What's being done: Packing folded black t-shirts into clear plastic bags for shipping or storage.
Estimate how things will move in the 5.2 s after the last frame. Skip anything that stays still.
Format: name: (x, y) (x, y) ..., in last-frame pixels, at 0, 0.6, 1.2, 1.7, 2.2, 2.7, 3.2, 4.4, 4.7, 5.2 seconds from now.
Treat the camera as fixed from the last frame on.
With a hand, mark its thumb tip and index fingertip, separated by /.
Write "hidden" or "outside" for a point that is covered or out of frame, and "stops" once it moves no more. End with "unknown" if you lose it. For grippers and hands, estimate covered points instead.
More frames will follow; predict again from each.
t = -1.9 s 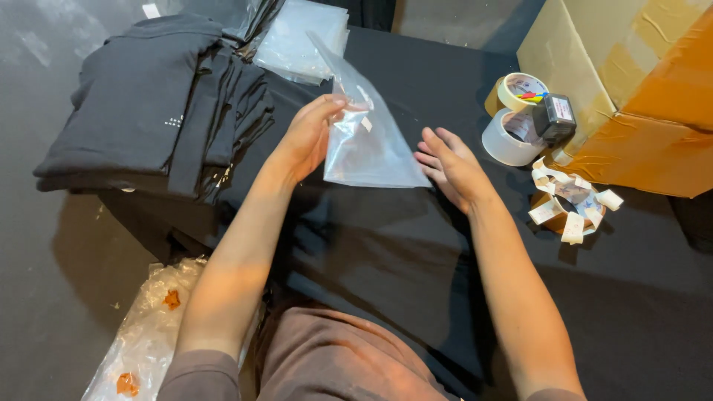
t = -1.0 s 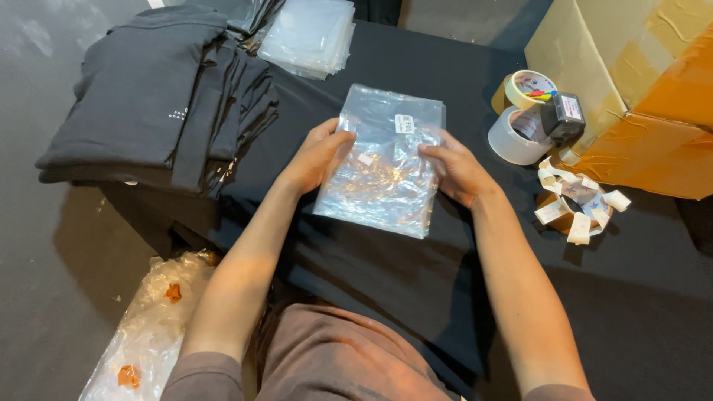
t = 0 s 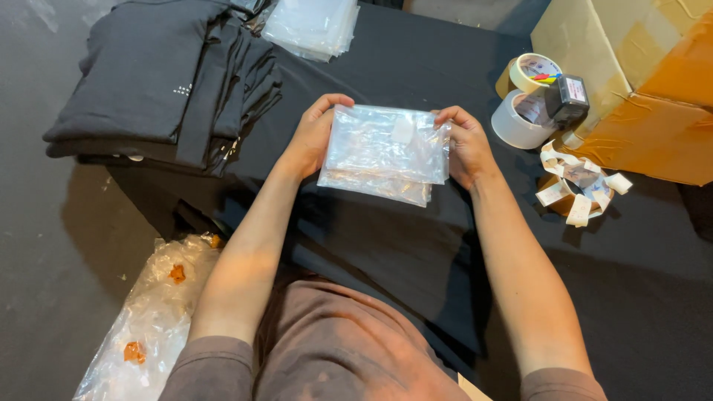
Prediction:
left hand: (345, 114)/(351, 102) (342, 117)/(346, 109) (340, 123)/(349, 104) (344, 129)/(357, 114) (368, 138)/(368, 115) (374, 144)/(371, 125) stops
right hand: (433, 128)/(435, 119) (423, 130)/(424, 119) (446, 109)/(419, 111) (430, 124)/(425, 113) (379, 157)/(381, 115) (371, 162)/(374, 126) (371, 160)/(374, 128) stops

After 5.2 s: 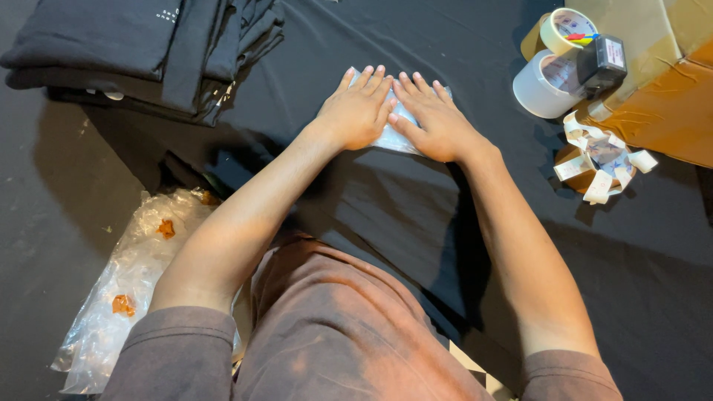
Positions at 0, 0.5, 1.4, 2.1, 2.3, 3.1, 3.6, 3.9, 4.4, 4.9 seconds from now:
clear plastic bag with white label: (396, 115) (396, 115) (392, 113) (389, 112) (388, 113) (382, 111) (383, 62) (373, 7) outside outside
left hand: (393, 104)/(389, 78) (394, 103)/(391, 81) (391, 101)/(392, 76) (387, 100)/(391, 78) (387, 101)/(389, 78) (361, 57)/(362, 43) (352, 30)/(351, 25) outside outside outside
right hand: (393, 118)/(393, 83) (393, 118)/(393, 83) (398, 107)/(393, 78) (392, 111)/(394, 79) (390, 111)/(392, 80) (396, 104)/(393, 80) (424, 36)/(444, 2) (411, 3)/outside outside outside

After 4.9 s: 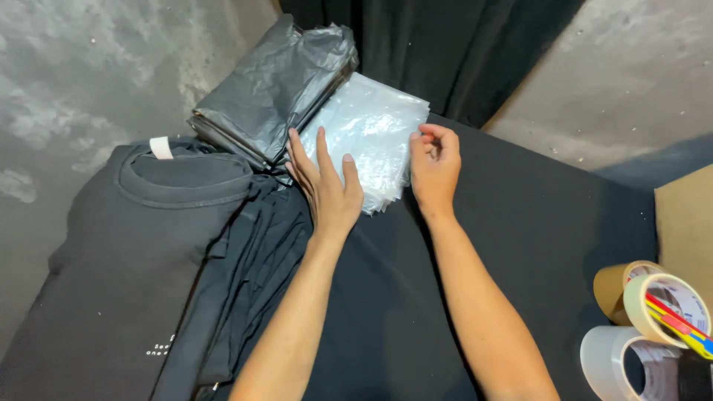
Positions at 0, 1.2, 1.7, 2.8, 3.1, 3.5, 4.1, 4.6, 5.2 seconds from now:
left hand: (347, 160)/(322, 128) (358, 176)/(360, 169) (359, 171)/(353, 186) (361, 173)/(349, 147) (354, 173)/(340, 144) (363, 179)/(348, 152) (353, 180)/(342, 151) (362, 181)/(357, 157) (355, 179)/(351, 160)
right hand: (417, 136)/(421, 128) (412, 143)/(415, 129) (418, 138)/(421, 159) unknown

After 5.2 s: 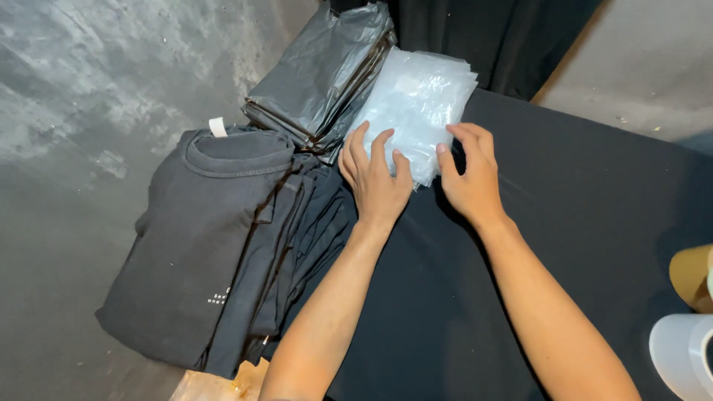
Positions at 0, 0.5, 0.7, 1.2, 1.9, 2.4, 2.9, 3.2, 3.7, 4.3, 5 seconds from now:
clear plastic bag with white label: (414, 109) (414, 109) (414, 109) (414, 109) (414, 109) (426, 101) (417, 91) (409, 97) (430, 101) (432, 135) (546, 118)
stack of folded clear plastic bags: (412, 118) (412, 118) (412, 118) (412, 118) (412, 118) (412, 118) (412, 118) (406, 110) (420, 113) (419, 143) (440, 160)
left hand: (395, 153)/(391, 134) (413, 166)/(388, 125) (382, 201)/(375, 174) (351, 276)/(353, 254) (347, 284)/(355, 267) (358, 254)/(364, 240) (389, 142)/(372, 124) (365, 147)/(364, 135) (354, 132)/(350, 120) (398, 123)/(408, 128) (413, 160)/(400, 139)
right hand: (440, 148)/(447, 129) (467, 141)/(467, 138) (403, 177)/(399, 146) (259, 238)/(215, 213) (376, 188)/(382, 129) (440, 116)/(435, 113) (438, 122)/(430, 107) (392, 174)/(405, 117) (435, 125)/(435, 113) (448, 190)/(444, 162) (555, 145)/(573, 136)

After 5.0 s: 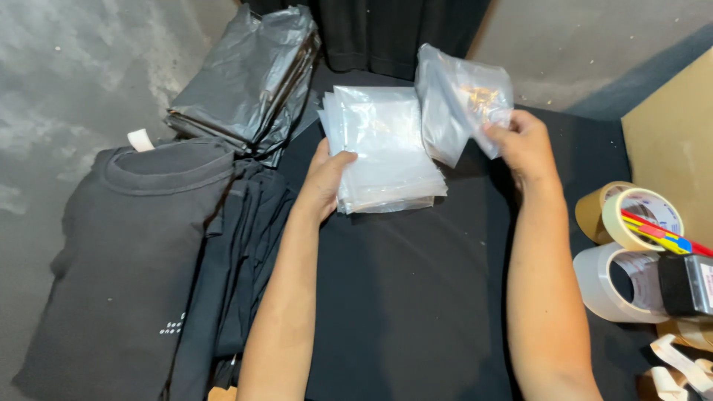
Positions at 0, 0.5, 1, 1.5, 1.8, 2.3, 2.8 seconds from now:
clear plastic bag with white label: (466, 102) (405, 127) (502, 117) (501, 137) hidden hidden hidden
folded clear plastic bag: (381, 136) (388, 138) (395, 140) (396, 142) (454, 120) (514, 135) hidden
folded clear plastic bag: hidden hidden hidden hidden (392, 140) (392, 140) (497, 117)
left hand: (356, 153)/(341, 135) (359, 152)/(340, 133) (366, 153)/(327, 126) (351, 149)/(349, 128) (351, 152)/(348, 131) (350, 152)/(347, 129) (343, 154)/(341, 130)
right hand: (477, 125)/(489, 116) (421, 141)/(444, 125) (514, 125)/(531, 100) (419, 148)/(440, 141) (492, 117)/(491, 114) (443, 128)/(455, 128) (533, 109)/(532, 117)

